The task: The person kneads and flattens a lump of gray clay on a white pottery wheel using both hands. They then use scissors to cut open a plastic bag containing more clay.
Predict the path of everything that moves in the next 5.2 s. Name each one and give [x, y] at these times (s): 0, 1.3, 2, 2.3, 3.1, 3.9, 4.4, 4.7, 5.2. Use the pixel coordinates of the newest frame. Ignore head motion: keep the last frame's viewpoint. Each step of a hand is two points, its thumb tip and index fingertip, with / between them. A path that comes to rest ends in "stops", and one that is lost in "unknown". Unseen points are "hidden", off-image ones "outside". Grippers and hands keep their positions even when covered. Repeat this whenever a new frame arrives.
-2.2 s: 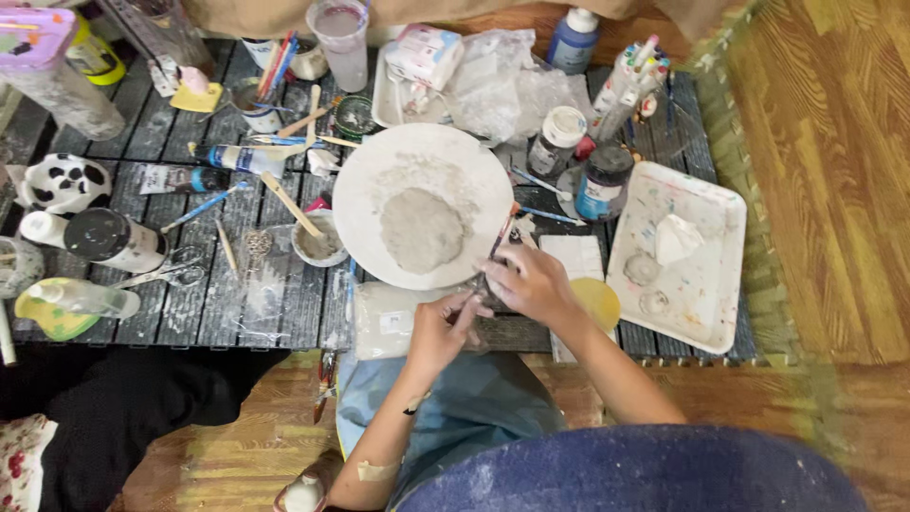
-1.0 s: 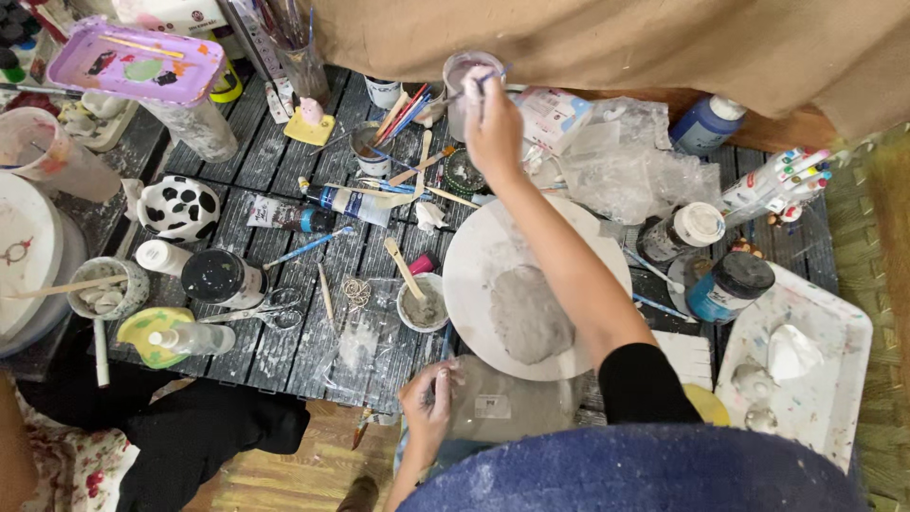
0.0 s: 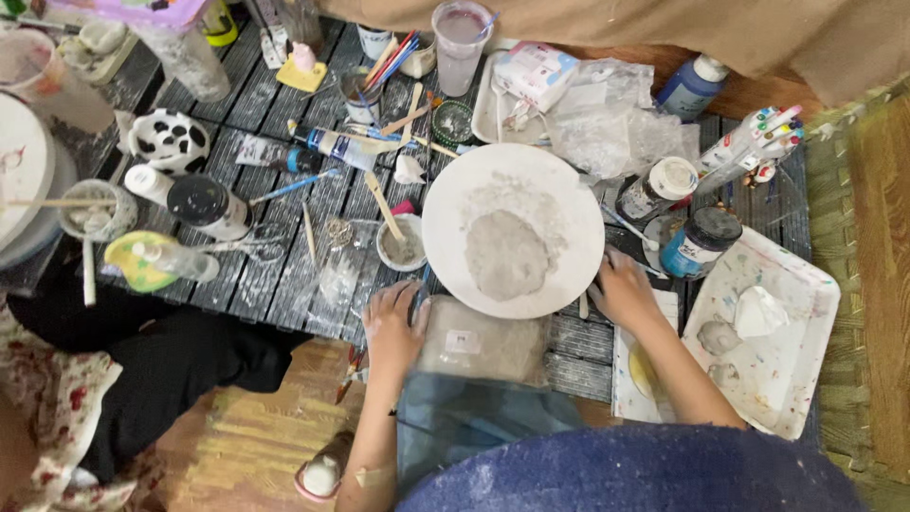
metal scissors: [242, 245] [283, 292] [602, 385] [607, 379] [595, 350] [581, 358] [577, 366] [595, 354] [591, 330]
plastic bag of gray clay: [481, 343] [478, 360] [502, 363] [502, 363] [508, 359] [501, 368] [498, 376] [516, 358] [523, 345]
left hand: [426, 304]/[416, 287] [321, 334]/[302, 341] [606, 454]/[603, 441] [595, 441]/[607, 418] [456, 309]/[424, 303] [420, 307]/[409, 302] [452, 338]/[428, 324] [457, 328]/[436, 316] [457, 303]/[439, 304]
right hand: [590, 286]/[596, 256] [442, 386]/[438, 369] [582, 408]/[584, 367] [593, 412]/[593, 370] [577, 374]/[582, 355] [557, 381]/[577, 368] [558, 382]/[579, 369] [576, 364]/[600, 353] [574, 345]/[596, 327]

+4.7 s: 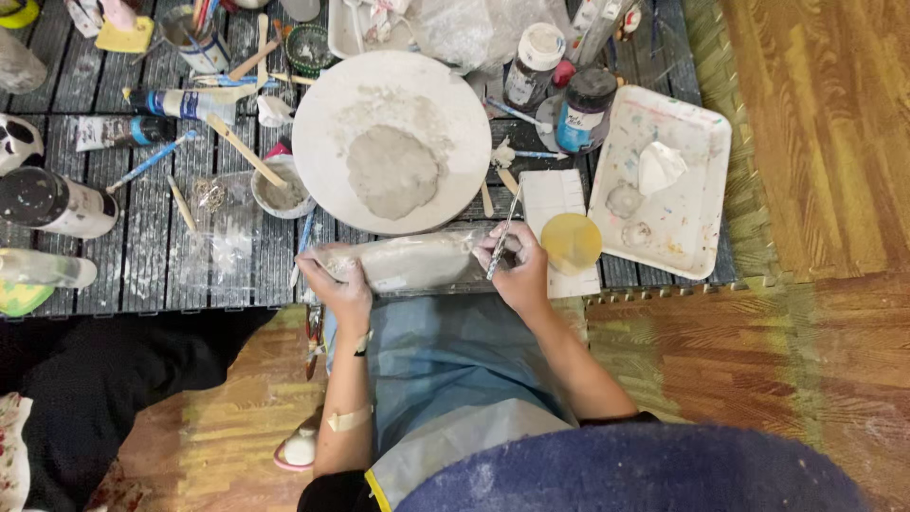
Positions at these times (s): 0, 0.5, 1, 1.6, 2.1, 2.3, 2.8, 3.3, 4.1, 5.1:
metal scissors: [502, 242] [493, 220] [501, 198] [516, 237] [489, 234] [487, 233] [488, 234] [480, 235] [477, 246] [467, 244]
plastic bag of gray clay: [402, 263] [405, 249] [409, 244] [393, 245] [399, 243] [397, 243] [395, 245] [397, 248] [398, 259] [394, 256]
left hand: [353, 256]/[328, 252] [344, 232]/[323, 237] [366, 235]/[343, 222] [448, 233]/[437, 218] [441, 241]/[406, 210] [441, 242]/[404, 212] [441, 242]/[405, 214] [442, 249]/[408, 226] [439, 263]/[407, 239] [435, 261]/[402, 231]
right hand: [478, 255]/[495, 236] [474, 238]/[488, 213] [472, 226]/[485, 207] [531, 270]/[531, 227] [503, 270]/[492, 229] [499, 274]/[490, 232] [497, 267]/[497, 234] [492, 274]/[491, 232] [513, 263]/[490, 234] [510, 253]/[479, 229]

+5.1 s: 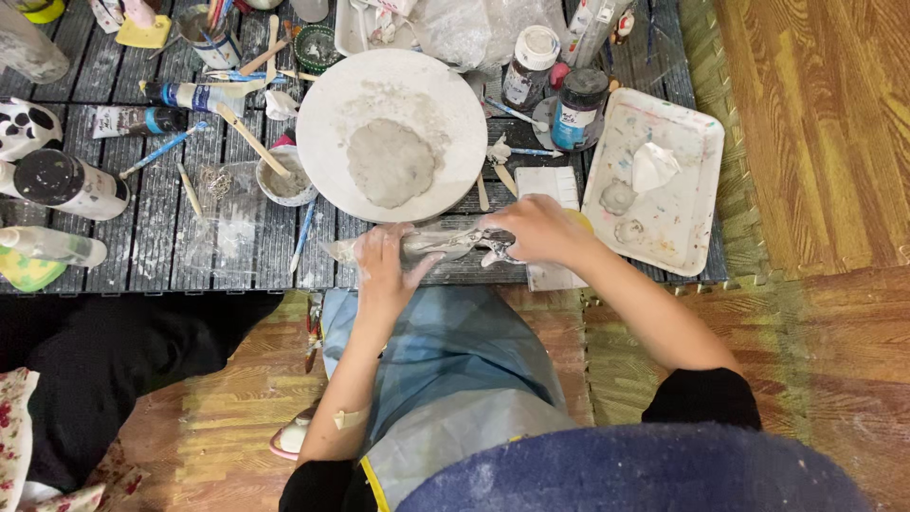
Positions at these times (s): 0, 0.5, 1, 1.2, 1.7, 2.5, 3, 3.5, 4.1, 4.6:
metal scissors: [469, 240] [472, 240] [533, 246] [486, 240] [491, 245] [499, 271] [489, 306] [486, 317] [460, 298] [467, 290]
plastic bag of gray clay: [398, 246] [400, 245] [400, 245] [402, 245] [395, 253] [412, 276] [402, 254] stops
left hand: [438, 255]/[407, 224] [439, 256]/[409, 220] [447, 236]/[445, 224] [450, 231]/[442, 229] [436, 246]/[425, 240] [435, 307]/[440, 244] [453, 289]/[430, 219] [458, 282]/[432, 211] [453, 279]/[428, 213] [449, 278]/[427, 214]
right hand: [511, 250]/[481, 225] [509, 252]/[484, 226] [548, 269]/[536, 239] [481, 253]/[498, 233] [471, 254]/[487, 242] [480, 264]/[496, 256] [484, 323]/[476, 323] [498, 331]/[479, 346] [464, 309]/[446, 308] [474, 299]/[461, 311]

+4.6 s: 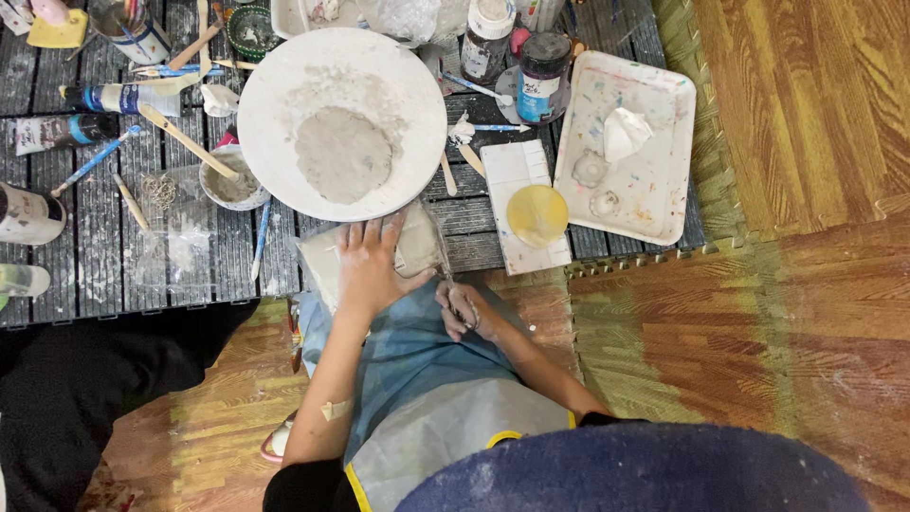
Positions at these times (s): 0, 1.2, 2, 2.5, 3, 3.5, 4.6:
metal scissors: [449, 282] [452, 268] [452, 284] [458, 285] [456, 285] [465, 296] [452, 289]
right hand: [456, 290]/[445, 303] [464, 272]/[449, 296] [458, 308]/[442, 306] [457, 305]/[454, 306] [471, 303]/[450, 304] [487, 321]/[461, 315] [438, 315]/[444, 307]

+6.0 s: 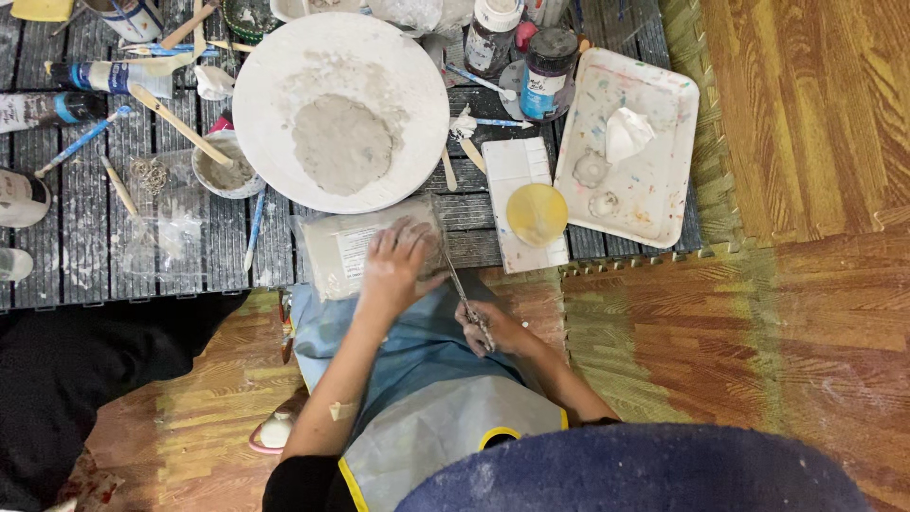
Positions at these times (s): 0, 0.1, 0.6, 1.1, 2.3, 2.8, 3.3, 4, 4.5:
metal scissors: [465, 302] [465, 299] [463, 291] [457, 286] [462, 285] [454, 273] [456, 282] [448, 269] [450, 293]
left hand: [442, 276]/[425, 238] [442, 270]/[429, 243] [439, 262]/[434, 257] [440, 264]/[433, 263] [443, 261]/[438, 256] [435, 259]/[430, 253] [437, 264]/[432, 258] [432, 267]/[424, 257] [439, 296]/[409, 211]
right hand: [460, 331]/[465, 323] [457, 331]/[464, 321] [459, 327]/[462, 311] [459, 316]/[453, 300] [459, 316]/[465, 311] [451, 293]/[450, 293] [454, 289]/[449, 301] [436, 296]/[452, 266] [437, 323]/[453, 289]

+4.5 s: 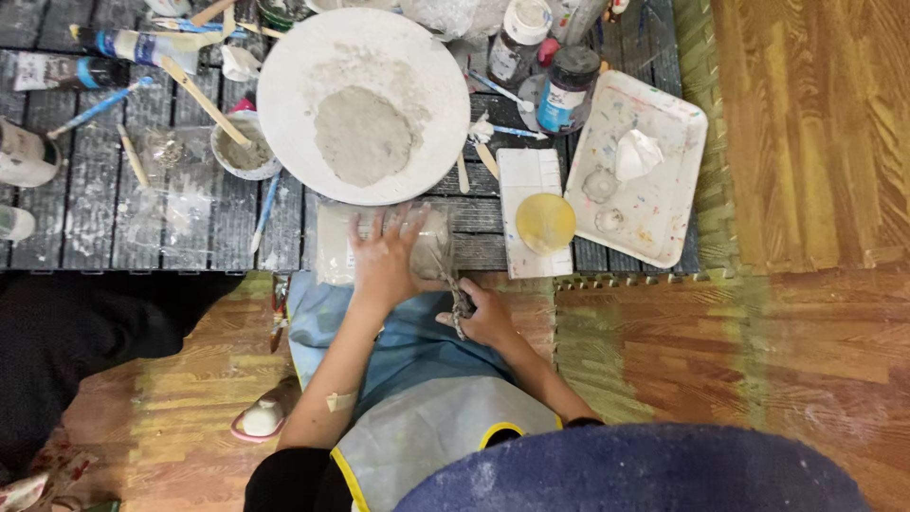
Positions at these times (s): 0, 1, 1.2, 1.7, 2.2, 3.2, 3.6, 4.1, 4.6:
metal scissors: [454, 290] [446, 284] [448, 275] [535, 237] [458, 232] [488, 238] [477, 259] [461, 212] [466, 213]
left hand: [445, 291]/[423, 205] [435, 291]/[407, 207] [436, 280]/[405, 202] [432, 287]/[404, 206] [440, 270]/[411, 204] [443, 269]/[418, 213] [440, 276]/[424, 220] [443, 269]/[429, 222] [449, 270]/[431, 222]
right hand: [439, 319]/[456, 287] [432, 300]/[441, 297] [442, 284]/[444, 292] [554, 243]/[523, 258] [454, 254]/[468, 215] [460, 252]/[474, 243] [470, 274]/[476, 256] [462, 248]/[478, 212] [454, 239]/[464, 216]

